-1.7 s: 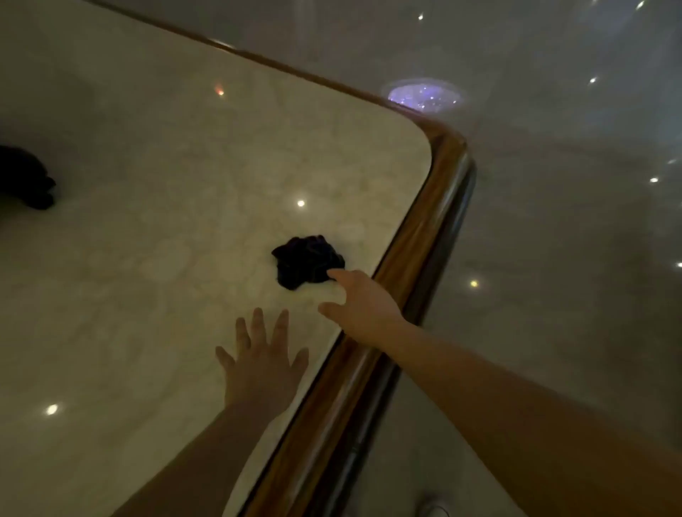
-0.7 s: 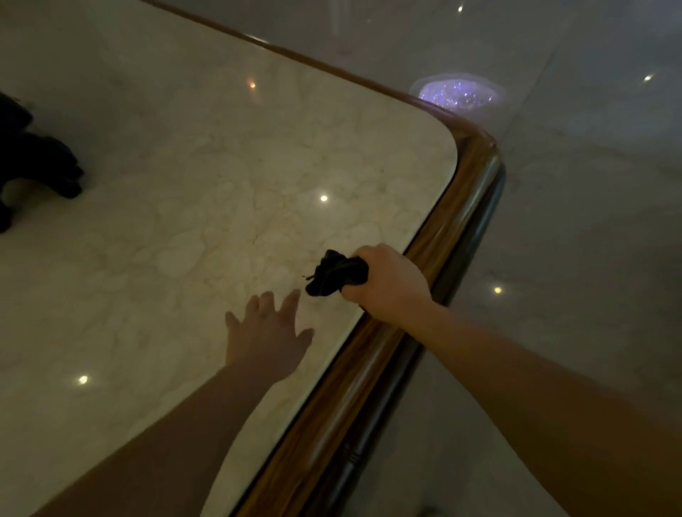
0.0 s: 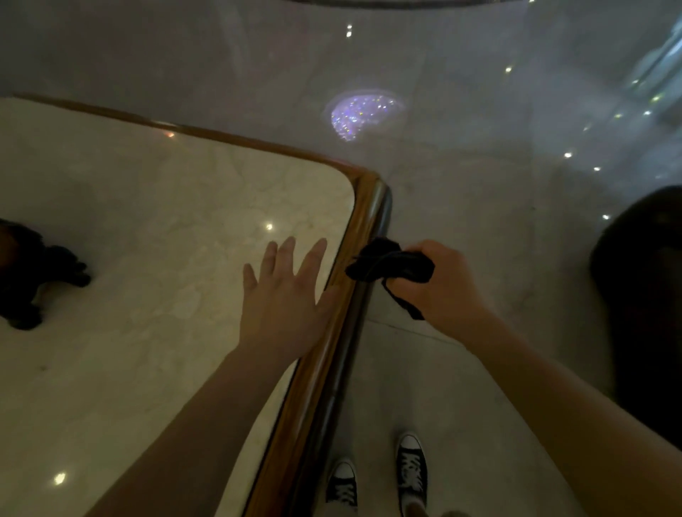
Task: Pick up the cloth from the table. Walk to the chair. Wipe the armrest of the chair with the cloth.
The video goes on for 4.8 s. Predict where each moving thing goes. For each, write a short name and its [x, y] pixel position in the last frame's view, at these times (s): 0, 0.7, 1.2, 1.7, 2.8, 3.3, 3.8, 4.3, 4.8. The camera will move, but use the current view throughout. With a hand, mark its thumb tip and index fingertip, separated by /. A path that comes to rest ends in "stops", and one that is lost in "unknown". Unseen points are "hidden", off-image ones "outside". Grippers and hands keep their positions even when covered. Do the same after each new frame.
small black cloth: [388, 265] outside outside outside hidden hidden outside outside outside
left hand: [333, 282]/[317, 235] [597, 305]/[582, 226] outside outside outside outside outside outside outside
right hand: [389, 280]/[399, 268] outside outside outside unknown

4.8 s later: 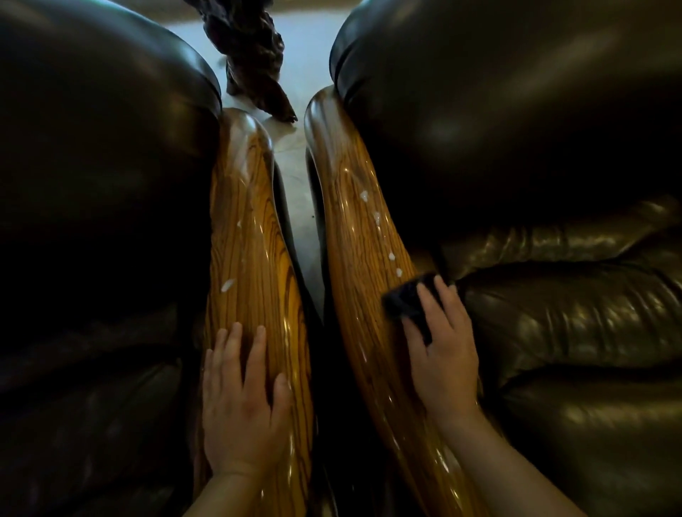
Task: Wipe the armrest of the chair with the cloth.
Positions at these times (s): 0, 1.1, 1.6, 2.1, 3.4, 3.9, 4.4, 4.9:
small black cloth: [410, 302] [375, 297] [374, 301] [373, 300] [364, 280] [374, 281] [367, 216] [354, 187]
left hand: [279, 375]/[257, 329] [283, 356]/[268, 317] stops
right hand: [409, 320]/[423, 285] [371, 322]/[379, 285] [373, 332]/[376, 290] [378, 335]/[378, 291] [369, 311]/[365, 268] [382, 309]/[377, 266] [367, 227]/[377, 201] [349, 199]/[361, 176]

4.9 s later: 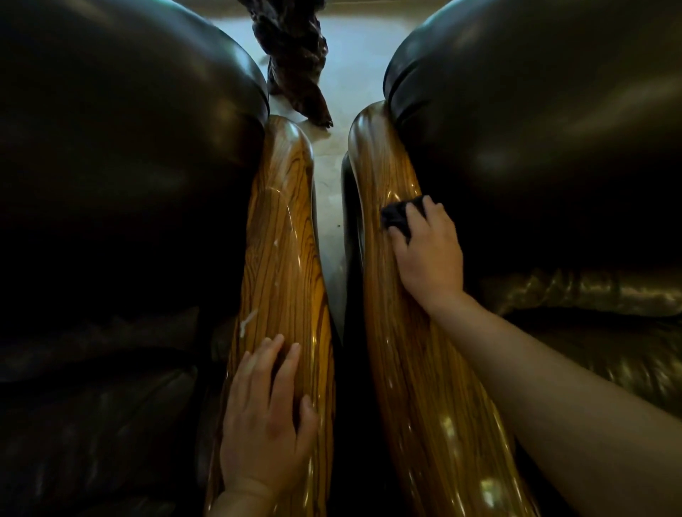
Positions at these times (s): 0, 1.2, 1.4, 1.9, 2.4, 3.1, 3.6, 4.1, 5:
small black cloth: [401, 216] [376, 213] [385, 283] [396, 357] [431, 267] [467, 476] [400, 319] [392, 267] [214, 362]
left hand: [305, 396]/[295, 345] [306, 400]/[296, 344] [306, 397]/[296, 344] [303, 395]/[292, 343] [306, 395]/[292, 346] [300, 427]/[302, 387] [285, 462]/[279, 414] [280, 460]/[280, 410] [246, 451]/[241, 419]
right hand: [395, 229]/[409, 204] [358, 249]/[351, 242] [371, 338]/[362, 335] [387, 431]/[368, 407] [428, 292]/[423, 263] outside/[431, 480] [387, 363]/[380, 327] [372, 300]/[365, 280] [228, 383]/[213, 359]

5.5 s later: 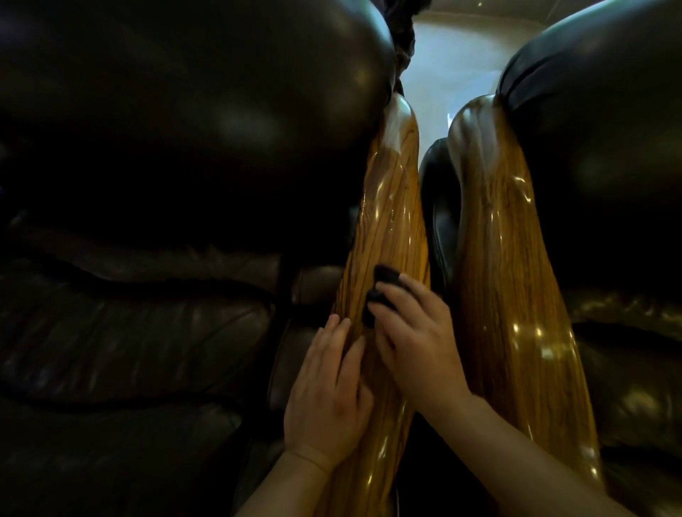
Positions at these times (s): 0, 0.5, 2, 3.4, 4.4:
small black cloth: [380, 292] [364, 273] [399, 201] [373, 167] [380, 172]
left hand: [360, 374]/[359, 337] [358, 374]/[359, 341] [383, 285]/[376, 255] [381, 289]/[379, 257] [390, 284]/[375, 258]
right hand: [377, 319]/[372, 301] [371, 306]/[358, 293] [396, 220]/[390, 206] [368, 185]/[365, 172] [373, 194]/[368, 180]

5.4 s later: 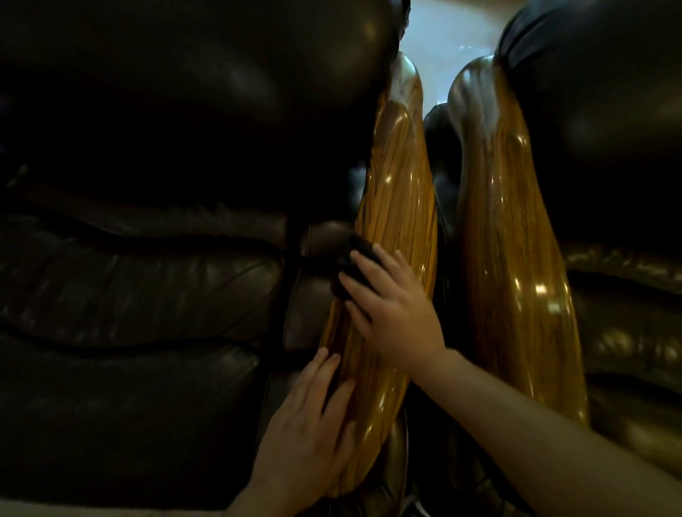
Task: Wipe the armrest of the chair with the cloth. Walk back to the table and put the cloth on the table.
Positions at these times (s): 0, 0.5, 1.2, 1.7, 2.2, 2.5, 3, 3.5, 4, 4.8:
small black cloth: [355, 262] [346, 298] [314, 372] outside hidden hidden hidden hidden hidden hidden
left hand: [351, 424]/[349, 382] [347, 427]/[345, 382] [313, 503]/[294, 447] outside unknown
right hand: [353, 298]/[344, 271] [342, 337]/[333, 306] [324, 408]/[309, 386] outside unknown

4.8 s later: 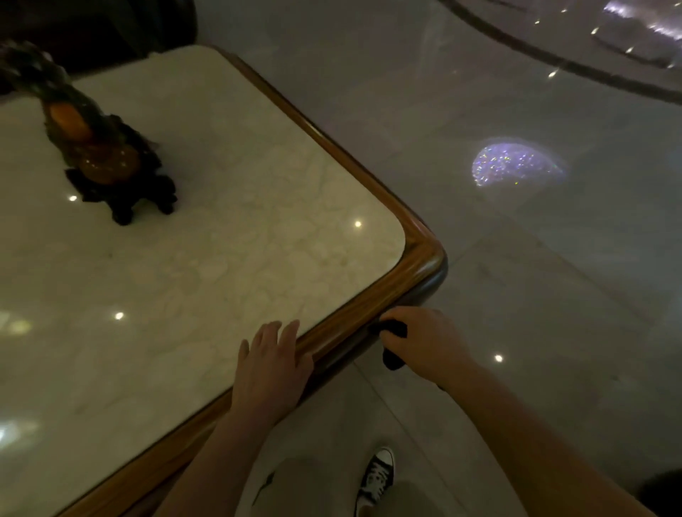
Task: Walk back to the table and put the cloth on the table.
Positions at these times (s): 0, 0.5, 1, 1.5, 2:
small black cloth: [391, 335] [322, 283] [307, 266] [303, 258] [304, 260]
left hand: [306, 348]/[294, 314] [270, 299]/[261, 281] [286, 289]/[274, 277] [296, 287]/[277, 272] [297, 290]/[276, 274]
right hand: [381, 328]/[375, 324] [315, 281]/[316, 278] [303, 264]/[304, 261] [300, 262]/[303, 252] [295, 273]/[301, 251]

